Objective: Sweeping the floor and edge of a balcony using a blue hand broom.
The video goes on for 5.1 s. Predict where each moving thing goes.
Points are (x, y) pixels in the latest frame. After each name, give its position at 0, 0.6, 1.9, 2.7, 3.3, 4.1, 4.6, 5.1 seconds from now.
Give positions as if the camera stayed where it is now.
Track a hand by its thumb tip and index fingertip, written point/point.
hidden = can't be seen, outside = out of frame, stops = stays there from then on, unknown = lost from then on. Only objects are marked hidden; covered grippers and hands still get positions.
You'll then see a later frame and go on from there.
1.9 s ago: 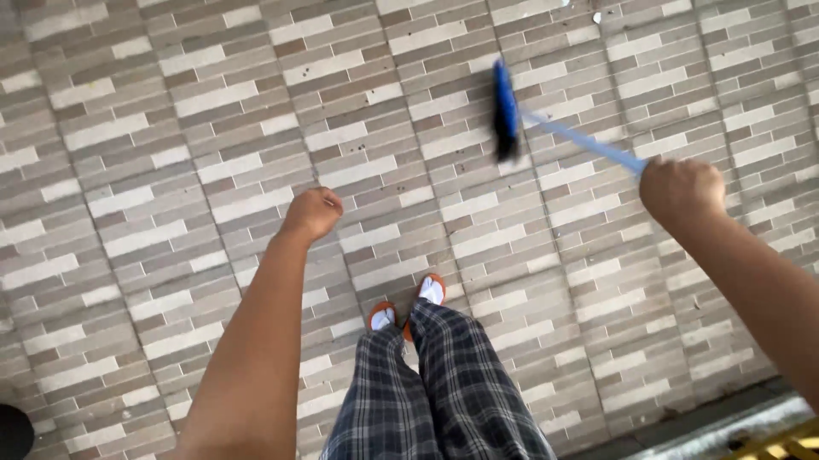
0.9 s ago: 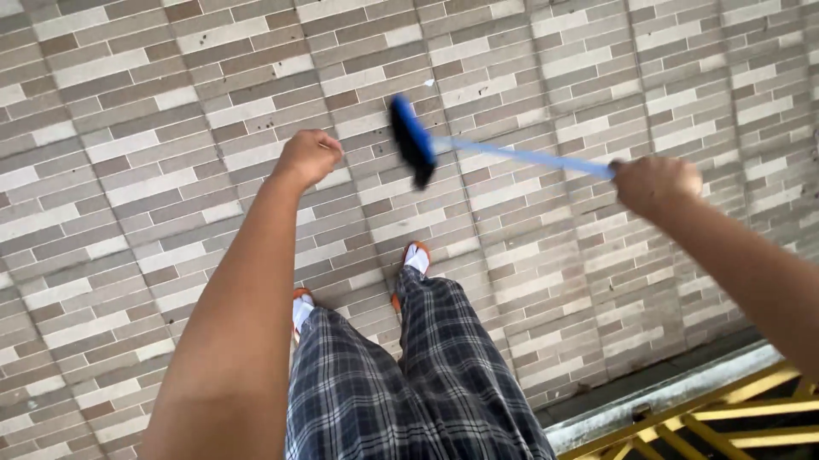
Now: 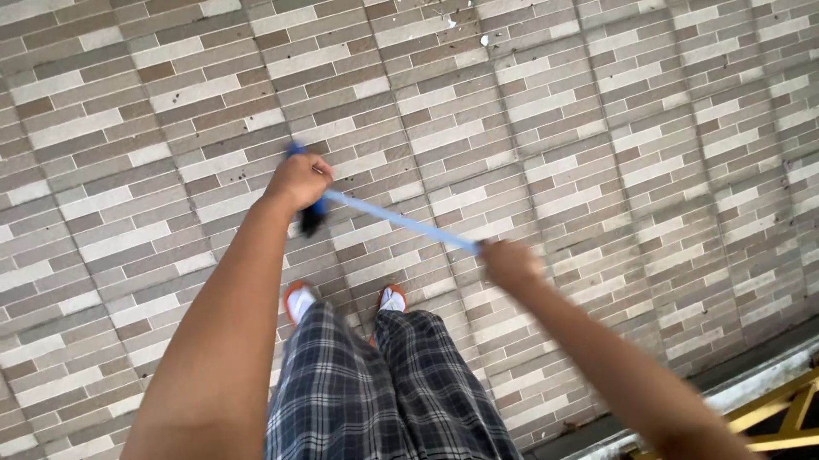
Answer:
blue broom with black bristles: (377, 212) (421, 53) outside outside outside outside outside outside
left hand: (329, 178)/(330, 175) (236, 108)/(236, 107) outside outside outside outside outside outside
right hand: (489, 257)/(486, 254) (501, 126)/(518, 137) outside outside outside outside outside outside

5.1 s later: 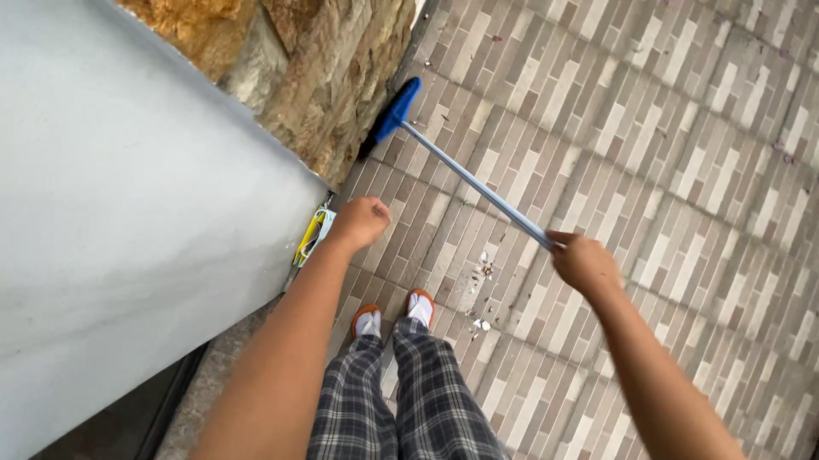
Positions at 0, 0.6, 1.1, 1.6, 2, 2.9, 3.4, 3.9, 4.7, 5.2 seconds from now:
blue broom with black bristles: (461, 171) (458, 149) (534, 92) (488, 95) (518, 122) (513, 191) (477, 172) (471, 173) (464, 267) (458, 259)
left hand: (385, 217)/(385, 216) (395, 203)/(393, 202) (391, 153)/(393, 152) (366, 110)/(360, 85) (365, 107)/(359, 92) (367, 151)/(370, 135) (365, 167)/(371, 151) (362, 197)/(366, 180) (381, 281)/(377, 256) (376, 284)/(375, 265)
right hand: (554, 248)/(547, 234) (543, 229)/(533, 211) (591, 176)/(586, 169) (509, 170)/(511, 167) (562, 214)/(559, 210) (599, 304)/(599, 295) (518, 254)/(516, 241) (507, 267)/(505, 252) (540, 339)/(532, 318) (531, 334)/(527, 318)

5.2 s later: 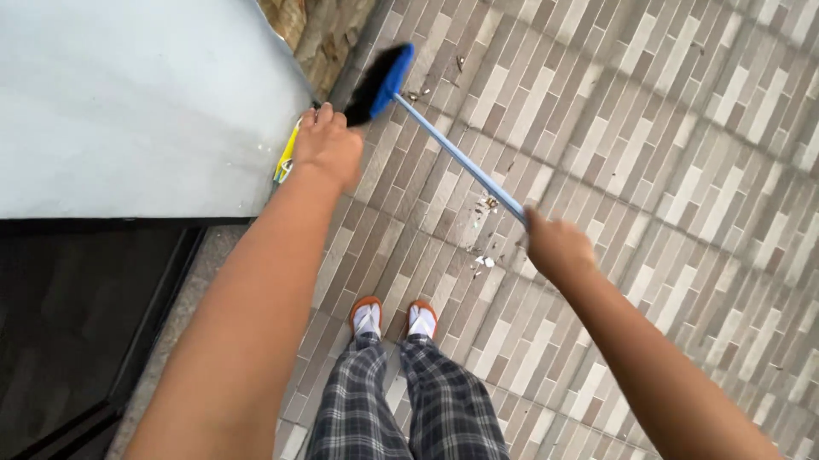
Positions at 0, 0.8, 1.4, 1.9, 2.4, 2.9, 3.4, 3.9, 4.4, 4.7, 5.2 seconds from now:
blue broom with black bristles: (445, 142) (442, 77) (583, 289) (543, 229) (555, 329) (446, 308) (511, 380) outside outside outside outside
left hand: (342, 159)/(344, 140) (373, 145)/(376, 126) (388, 183)/(391, 152) (426, 198)/(432, 175) (447, 198)/(454, 175) (352, 181)/(368, 160) (404, 246)/(425, 227) (467, 360)/(490, 339) (496, 370)/(519, 358) (482, 287)/(506, 275) (483, 319)/(506, 314)
right hand: (532, 229)/(528, 214) (495, 167)/(493, 162) (701, 446)/(695, 417) (587, 346)/(588, 340) outside (511, 459)/(510, 425) outside outside outside outside outside

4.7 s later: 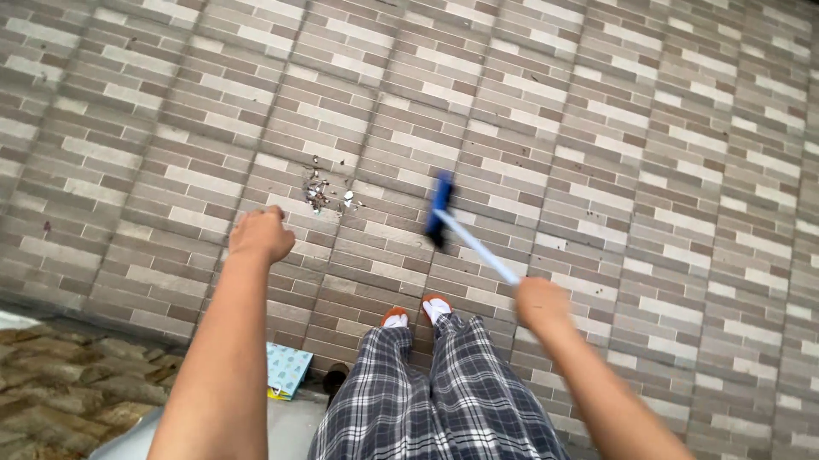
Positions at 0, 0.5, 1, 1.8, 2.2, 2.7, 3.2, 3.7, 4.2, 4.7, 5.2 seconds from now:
blue broom with black bristles: (470, 240) (479, 247) (594, 323) (570, 215) (733, 211) (509, 170) (582, 58) (691, 10) (523, 54) outside outside
left hand: (284, 235)/(279, 216) (321, 225)/(320, 205) (342, 218)/(342, 201) (440, 182)/(433, 166) (521, 147)/(511, 133) (410, 133)/(396, 123) (458, 89)/(443, 85) (503, 74)/(484, 71) (489, 42)/(470, 44) outside outside
right hand: (525, 294)/(524, 293) (564, 348)/(571, 338) (626, 383)/(626, 386) (681, 304)/(685, 294) (785, 263)/(785, 265) (560, 224)/(558, 225) (701, 87)/(697, 84) (740, 29)/(735, 33) (592, 57)/(586, 59) outside outside

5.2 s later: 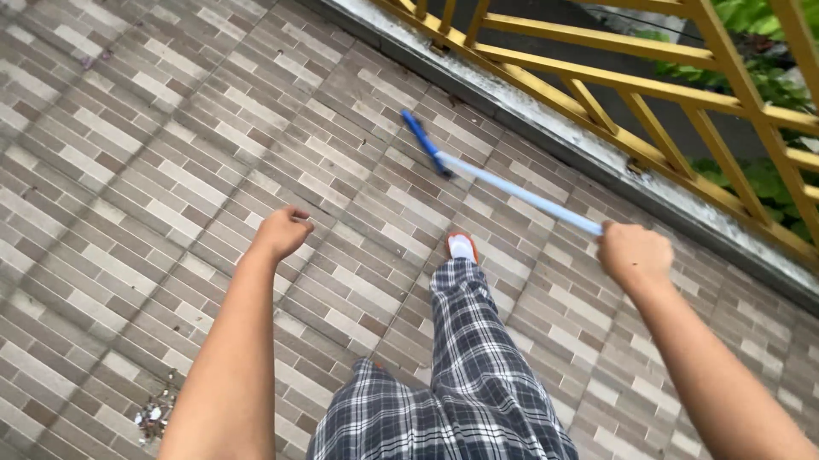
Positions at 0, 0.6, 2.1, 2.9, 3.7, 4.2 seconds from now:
blue broom with black bristles: (499, 184) (545, 110) (330, 134) outside (247, 66) (241, 226)
left hand: (309, 227)/(304, 217) (415, 113)/(403, 112) (319, 149)/(306, 152) (300, 97)/(287, 105) (295, 264)/(284, 277) (346, 368)/(338, 381)
right hand: (601, 242)/(608, 242) (639, 143)/(631, 134) (415, 99)/(417, 101) outside outside (260, 142)/(261, 134)

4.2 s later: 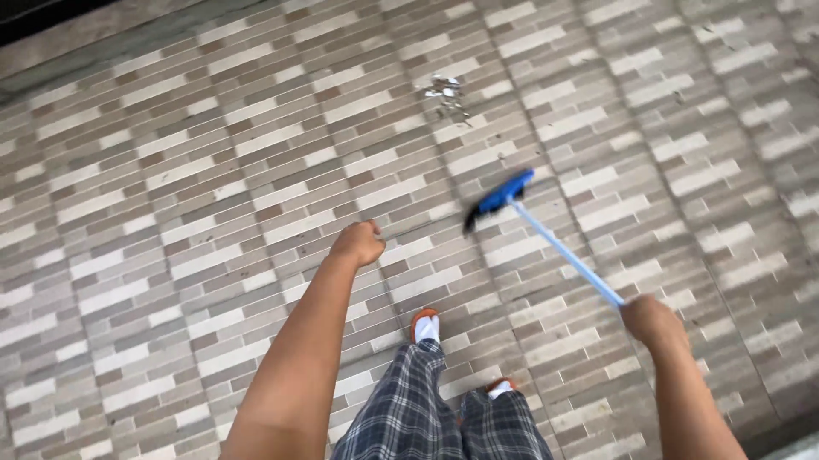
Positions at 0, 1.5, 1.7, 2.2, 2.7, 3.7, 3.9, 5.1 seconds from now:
blue broom with black bristles: (553, 240) (517, 86) (584, 96) (708, 241) (521, 93) (513, 176) (518, 156) outside
left hand: (381, 245)/(377, 231) (391, 151)/(382, 141) (424, 131)/(417, 124) (482, 61)/(480, 53) (450, 39)/(453, 33) (542, 107)/(547, 105) (544, 131)/(548, 128) (672, 214)/(674, 207)
right hand: (624, 309)/(632, 314) (629, 102)/(627, 100) (728, 142)/(737, 139) (788, 291)/(795, 303) (538, 165)/(537, 172) (480, 238)/(476, 243) (492, 229)/(490, 233) outside

